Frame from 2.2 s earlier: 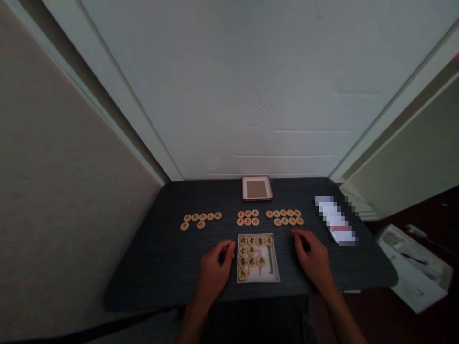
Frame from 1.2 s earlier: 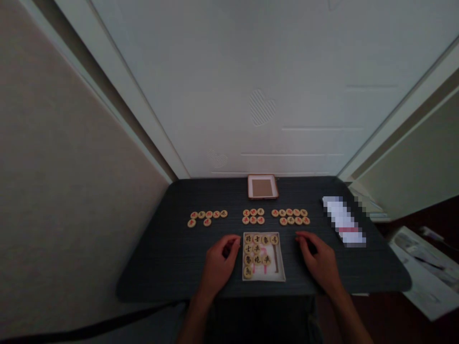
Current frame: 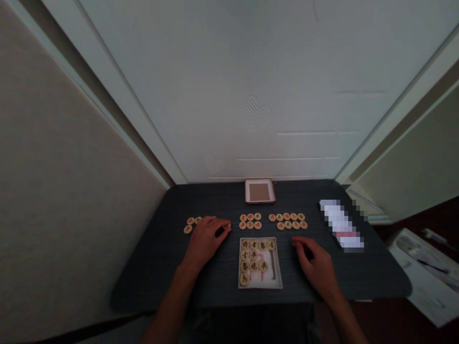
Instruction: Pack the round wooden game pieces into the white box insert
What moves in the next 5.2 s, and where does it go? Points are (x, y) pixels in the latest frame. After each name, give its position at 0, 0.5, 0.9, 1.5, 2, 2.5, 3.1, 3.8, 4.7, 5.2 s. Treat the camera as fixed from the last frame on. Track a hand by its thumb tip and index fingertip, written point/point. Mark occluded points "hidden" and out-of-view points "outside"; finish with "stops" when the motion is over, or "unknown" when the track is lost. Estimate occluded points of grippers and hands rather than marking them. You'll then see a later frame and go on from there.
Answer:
round wooden game piece with dark character: (227, 226) (271, 249) (269, 248) (273, 255) (276, 252) (272, 252) (269, 252) (266, 252) (264, 253) (262, 253)
left hand: (229, 230)/(231, 224) (273, 255)/(272, 248) (267, 252)/(270, 242) (271, 260)/(274, 255) (239, 255)/(241, 250) (241, 259)/(244, 257) stops
right hand: (298, 246)/(294, 240) (283, 253)/(277, 248) (279, 258)/(274, 250) (274, 258)/(272, 253) (281, 255)/(273, 252) (274, 257)/(272, 258) (273, 255)/(265, 252) (267, 252)/(270, 257) stops

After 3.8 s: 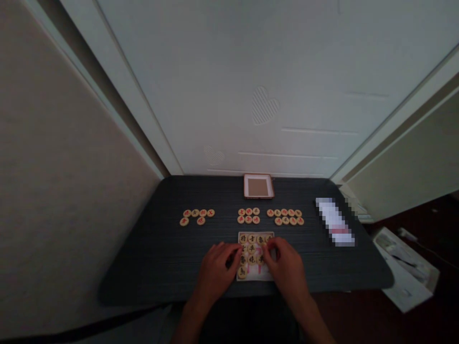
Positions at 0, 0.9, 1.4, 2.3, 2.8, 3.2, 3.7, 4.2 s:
right hand: (265, 247)/(267, 251) (266, 245)/(268, 250) (267, 249)/(265, 250) (266, 266)/(261, 255) (267, 265)/(260, 254) (266, 266)/(260, 254) (267, 265)/(260, 255) (273, 263)/(268, 257)

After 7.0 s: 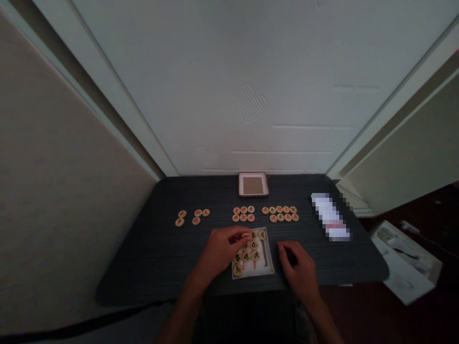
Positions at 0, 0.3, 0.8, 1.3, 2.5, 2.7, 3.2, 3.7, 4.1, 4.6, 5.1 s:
round wooden game piece with dark character: (246, 235) (252, 235) (255, 241) (258, 240) (263, 241) (263, 242) stops
left hand: (250, 239)/(253, 236) (252, 237)/(258, 235) (258, 247)/(261, 246) (258, 244)/(264, 240) (265, 249)/(266, 247) (265, 247)/(266, 245) (249, 236)/(249, 233) (231, 243)/(232, 240) stops
right hand: (282, 249)/(278, 246) (282, 249)/(278, 247) (282, 249)/(278, 246) (282, 249)/(277, 247) (283, 249)/(277, 246) (282, 250)/(277, 246) (286, 245)/(281, 241) (304, 216)/(292, 206) (282, 211)/(275, 206) (256, 210)/(249, 211) (255, 209)/(252, 208)

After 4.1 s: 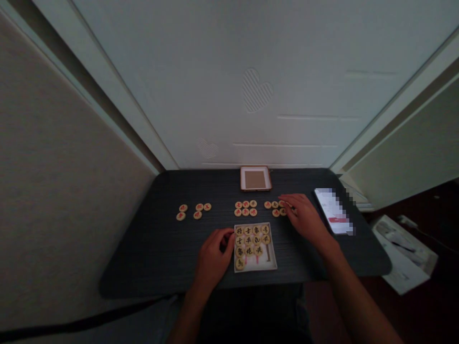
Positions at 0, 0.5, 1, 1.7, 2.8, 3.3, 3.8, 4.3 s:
round wooden game piece with dark character: (253, 204) (252, 204) (257, 202) (256, 243) (257, 251) (251, 259) (249, 261) (250, 263)
left hand: (234, 237)/(235, 234) (233, 237)/(235, 234) (233, 238)/(235, 235) (259, 244)/(259, 241) (238, 255)/(240, 248) (239, 259)/(243, 254) (241, 260)/(247, 252) (246, 271)/(253, 264)
right hand: (285, 206)/(277, 200) (258, 205)/(250, 206) (257, 204)/(254, 202) (263, 255)/(254, 241) (259, 250)/(257, 251) (252, 261)/(251, 266) (255, 260)/(254, 265) (259, 262)/(253, 263)

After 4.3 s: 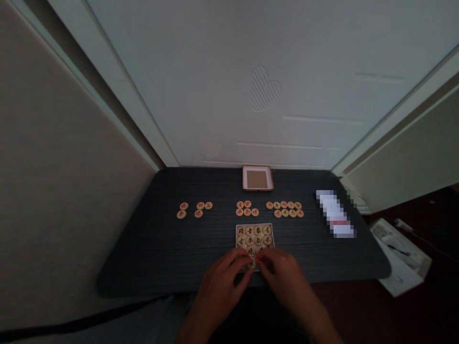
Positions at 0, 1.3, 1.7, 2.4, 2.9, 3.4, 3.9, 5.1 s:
round wooden game piece with dark character: (285, 213) (285, 213) (286, 220) (289, 237) (282, 245) (270, 250) stops
left hand: (248, 272)/(255, 264) (250, 275)/(258, 267) (250, 274)/(257, 267) (262, 255)/(262, 251) (264, 248)/(267, 245) (269, 251)/(273, 249) (267, 253)/(273, 246) (253, 262)/(253, 261)
right hand: (261, 263)/(255, 264) (291, 224)/(284, 211) (290, 233)/(284, 220) (288, 241)/(288, 235) (283, 253)/(279, 236) (271, 259)/(266, 246) (271, 252)/(267, 248) (269, 253)/(265, 249)

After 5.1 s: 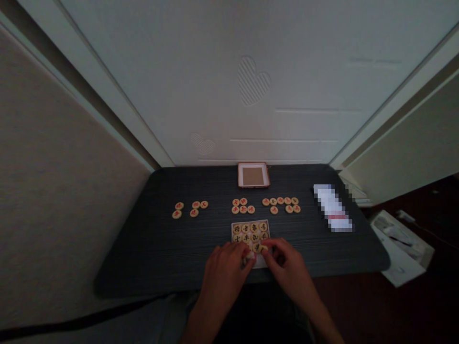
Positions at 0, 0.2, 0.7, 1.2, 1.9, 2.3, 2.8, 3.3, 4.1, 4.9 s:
round wooden game piece with dark character: (264, 249) (262, 249) (262, 250) (262, 253) (262, 257) (262, 255) (259, 259) stops
left hand: (249, 259)/(249, 258) (249, 258)/(248, 255) (250, 257)/(249, 256) (249, 258)/(247, 257) (250, 259)/(248, 259) (250, 258)/(249, 259) (246, 260)/(249, 255) (251, 271)/(258, 262) (252, 269)/(256, 261) (253, 271)/(259, 269)
right hand: (265, 250)/(261, 246) (264, 250)/(260, 245) (264, 252)/(258, 248) (265, 256)/(257, 252) (265, 260)/(256, 257) (264, 258)/(256, 256) (260, 260)/(257, 261) (259, 258)/(260, 263) (263, 260)/(259, 264) (273, 245)/(267, 242)

